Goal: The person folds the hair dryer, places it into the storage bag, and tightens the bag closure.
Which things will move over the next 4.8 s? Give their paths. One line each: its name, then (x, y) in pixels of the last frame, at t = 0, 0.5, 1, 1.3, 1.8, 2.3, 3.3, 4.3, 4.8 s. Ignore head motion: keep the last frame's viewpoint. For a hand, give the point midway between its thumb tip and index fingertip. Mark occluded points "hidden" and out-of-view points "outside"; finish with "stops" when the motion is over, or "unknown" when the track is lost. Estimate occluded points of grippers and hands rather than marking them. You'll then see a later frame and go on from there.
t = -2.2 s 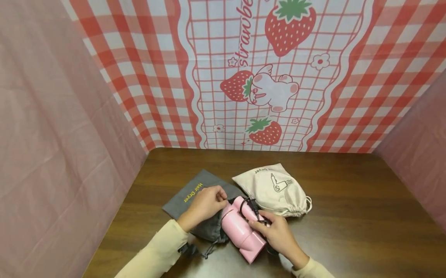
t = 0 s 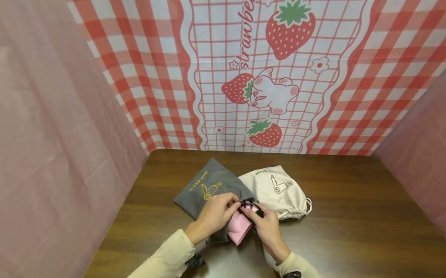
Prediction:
pink folding hair dryer: (240, 225) hidden hidden hidden hidden hidden (226, 231) stops
gray drawstring bag: (211, 195) (219, 202) (217, 205) stops
left hand: (242, 202) (255, 216) (250, 214) (248, 214) (247, 216) (242, 219) (219, 227) (216, 233) (215, 232)
right hand: (250, 205) (245, 205) (242, 222) (243, 225) (251, 214) (250, 213) (261, 205) (254, 209) (254, 209)

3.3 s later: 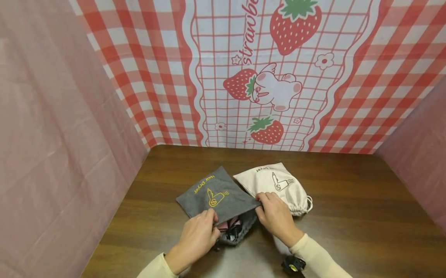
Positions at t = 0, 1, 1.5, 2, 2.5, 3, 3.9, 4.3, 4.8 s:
left hand: (219, 224) (216, 230) (216, 229) (214, 234) (204, 233) (196, 236) (205, 213) (196, 204) (187, 187)
right hand: (262, 203) (255, 207) (255, 207) (252, 212) (262, 220) (275, 220) (270, 209) (267, 215) (283, 217)

